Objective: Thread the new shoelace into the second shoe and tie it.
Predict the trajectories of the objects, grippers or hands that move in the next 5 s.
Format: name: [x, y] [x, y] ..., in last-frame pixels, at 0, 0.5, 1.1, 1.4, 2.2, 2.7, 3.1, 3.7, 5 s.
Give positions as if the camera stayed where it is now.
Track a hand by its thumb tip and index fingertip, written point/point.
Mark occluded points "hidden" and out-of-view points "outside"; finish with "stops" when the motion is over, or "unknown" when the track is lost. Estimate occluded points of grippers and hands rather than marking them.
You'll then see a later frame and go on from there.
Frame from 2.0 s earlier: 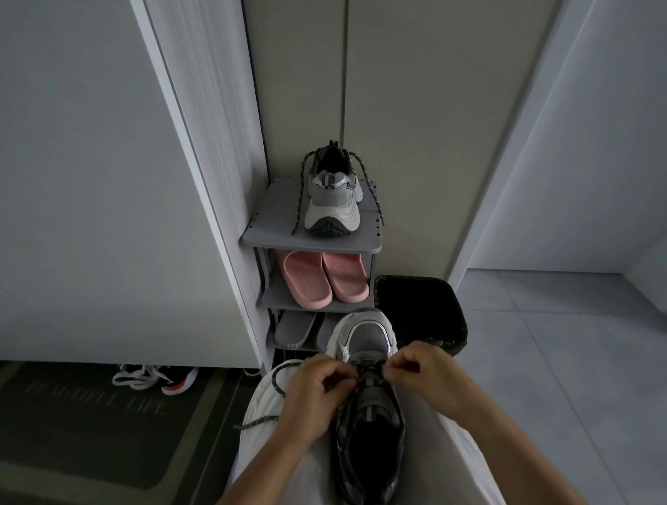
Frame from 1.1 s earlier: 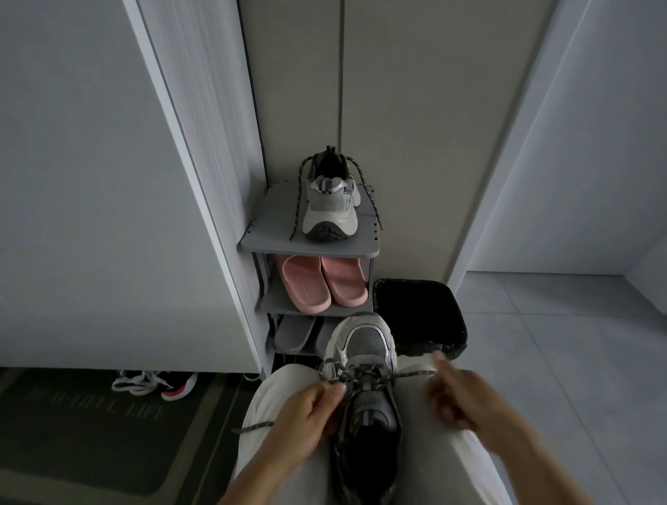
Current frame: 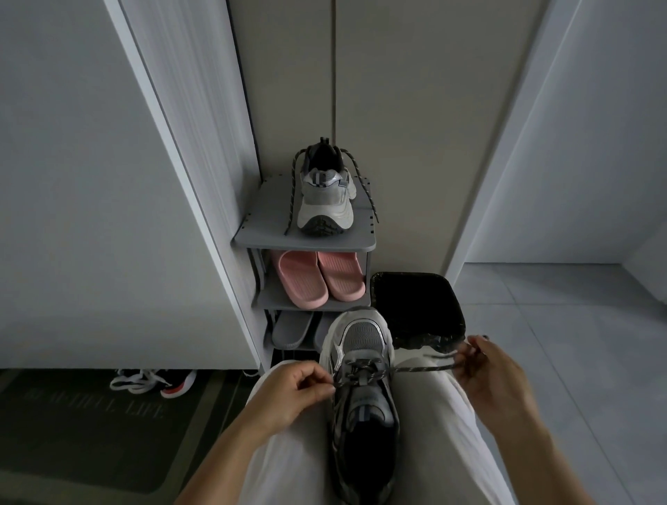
dark speckled shoelace: [367, 371] [392, 379] [356, 375] [353, 375] [299, 403] [301, 401] [364, 377] [365, 379] [372, 354]
left hand: [335, 389]/[336, 387] [394, 384]/[394, 371] [371, 338]/[364, 312] [371, 308]/[388, 306] [381, 380]/[377, 381] [384, 375]/[379, 374] [335, 347]/[330, 337] [344, 381]/[340, 397] [298, 339]/[309, 334]
right hand: [471, 335]/[467, 339] [488, 305]/[479, 309] [383, 323]/[375, 345] [356, 354]/[365, 368] [391, 387]/[390, 394] [394, 387]/[391, 384] [505, 356]/[499, 354] [388, 369]/[398, 395] [424, 333]/[424, 333]

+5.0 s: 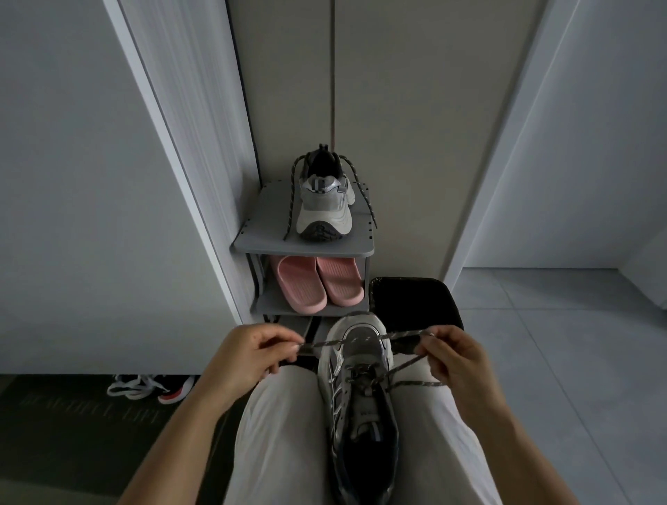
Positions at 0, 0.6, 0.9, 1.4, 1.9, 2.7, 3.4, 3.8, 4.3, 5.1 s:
dark speckled shoelace: [370, 359] [355, 377] [352, 384] [343, 384] [352, 383] [360, 384] [360, 382] [372, 381] [371, 379] [363, 377]
left hand: [296, 345]/[307, 339] [346, 374]/[340, 364] [344, 407]/[347, 389] [332, 403]/[342, 387] [341, 391]/[343, 395] [316, 378]/[317, 363] [299, 387]/[295, 386] [363, 437]/[364, 417] [381, 357]/[386, 314] [370, 352]/[364, 353]
right hand: [422, 338]/[422, 339] [361, 377]/[353, 367] [357, 405]/[362, 401] [347, 388]/[353, 397] [358, 378]/[356, 368] [406, 375]/[401, 416] [411, 364]/[400, 375] [415, 357]/[404, 367] [373, 347]/[364, 363] [363, 362]/[359, 340]

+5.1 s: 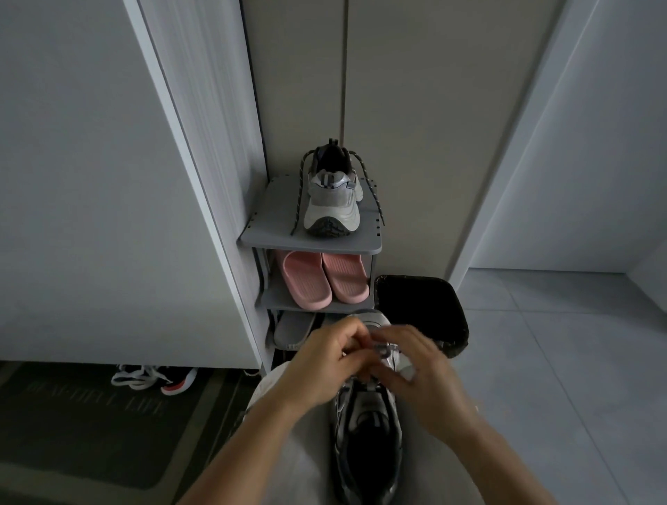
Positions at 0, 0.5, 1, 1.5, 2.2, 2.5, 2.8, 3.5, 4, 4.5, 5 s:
dark speckled shoelace: [370, 375] [356, 387] [348, 386] [346, 385] [353, 386] [350, 385] [358, 386] [358, 387] [359, 367] [354, 365] [352, 359]
left hand: [377, 350]/[372, 351] [354, 412]/[349, 405] [330, 401]/[341, 393] [331, 398]/[344, 394] [229, 377]/[237, 375] [201, 379]/[201, 367] [337, 402]/[343, 396] [334, 387]/[341, 401] [347, 353]/[351, 363] [346, 304]/[358, 314] [323, 371]/[324, 379]
right hand: [370, 360]/[366, 338] [362, 381]/[360, 373] [348, 392]/[354, 400] [342, 383]/[347, 380] [391, 363]/[389, 347] [393, 369]/[391, 371] [383, 384]/[377, 376] [381, 366]/[388, 359] [383, 345]/[373, 352] [399, 325]/[383, 338] [397, 301]/[381, 306]

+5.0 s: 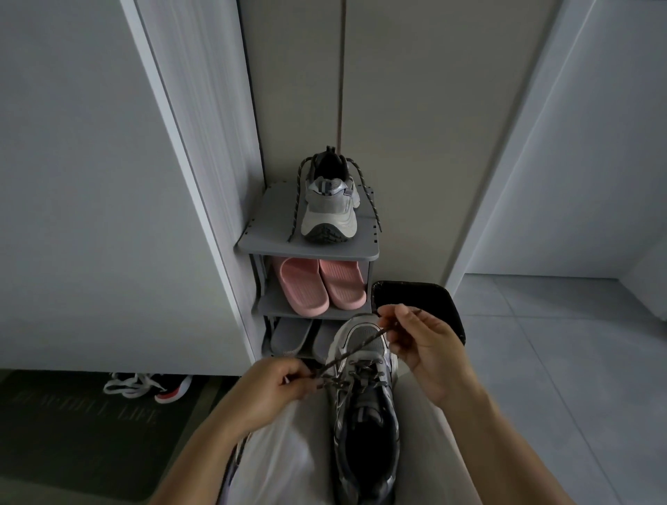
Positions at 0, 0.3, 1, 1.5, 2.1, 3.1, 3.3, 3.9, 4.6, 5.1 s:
dark speckled shoelace: [349, 367] [358, 375] [363, 380] [362, 380] [362, 376] [368, 385] [367, 384] [369, 384] [372, 380] [369, 378]
left hand: [320, 379]/[321, 387] [366, 353]/[364, 336] [381, 389]/[382, 382] [391, 430]/[381, 414] [383, 391]/[378, 390] [347, 390]/[344, 399] [343, 389]/[348, 397] [332, 388]/[336, 396] [340, 350]/[335, 325] [353, 374]/[360, 375]
right hand: [394, 309]/[379, 314] [356, 337]/[352, 339] [394, 407]/[385, 394] [396, 412]/[385, 396] [396, 406]/[390, 398] [421, 376]/[428, 409] [393, 377]/[403, 414] [459, 371]/[466, 392] [406, 357]/[394, 364] [383, 370]/[376, 342]

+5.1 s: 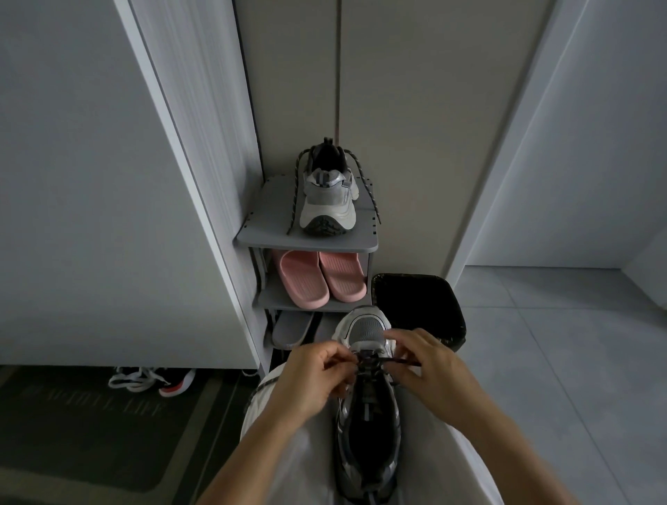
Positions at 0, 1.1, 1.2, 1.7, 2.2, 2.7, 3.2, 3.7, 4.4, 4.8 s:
dark speckled shoelace: [369, 368] [348, 372] [348, 372] [359, 374] [356, 377] [364, 377] [386, 359] [359, 370] [374, 368] [367, 374]
left hand: [352, 364]/[359, 365] [342, 406]/[349, 382] [344, 408]/[349, 383] [296, 375]/[303, 373] [236, 378]/[231, 361] [352, 367]/[344, 387] [392, 369]/[392, 374] [327, 368]/[329, 340] [372, 374]/[377, 366] [381, 392]/[385, 379]
right hand: [382, 359]/[375, 333] [356, 399]/[362, 408] [357, 398]/[361, 409] [382, 351]/[383, 337] [387, 364]/[386, 358] [375, 398]/[394, 383] [395, 337]/[370, 353] [391, 325]/[377, 339] [387, 344]/[389, 358] [387, 407]/[388, 400]

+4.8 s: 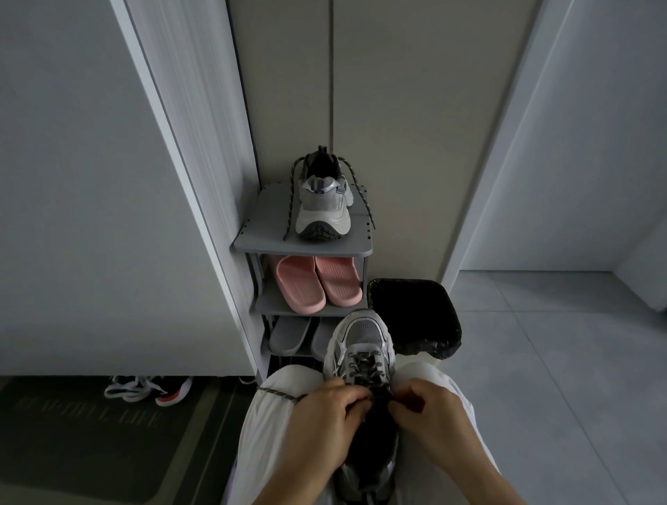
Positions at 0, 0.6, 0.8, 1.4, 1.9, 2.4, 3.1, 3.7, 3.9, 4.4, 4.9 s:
dark speckled shoelace: [363, 375] [364, 376] [366, 373] [365, 377] [365, 378] [368, 381] [364, 374] [364, 379] [364, 376] [362, 383] [362, 395]
left hand: [376, 392]/[380, 379] [385, 402]/[384, 405] [388, 404]/[387, 400] [340, 381]/[340, 402] [340, 381]/[343, 396] [332, 377]/[326, 403] [368, 391]/[354, 360] [347, 405]/[350, 377] [349, 367]/[342, 358] [350, 381]/[340, 361] [356, 388]/[336, 365]
right hand: [382, 406]/[384, 399] [392, 409]/[391, 403] [392, 396]/[393, 395] [448, 368]/[439, 376] [398, 380]/[397, 395] [448, 369]/[444, 388] [395, 374]/[395, 382] [382, 394]/[391, 385] [373, 375]/[370, 375] [370, 393]/[367, 361] [374, 389]/[379, 368]

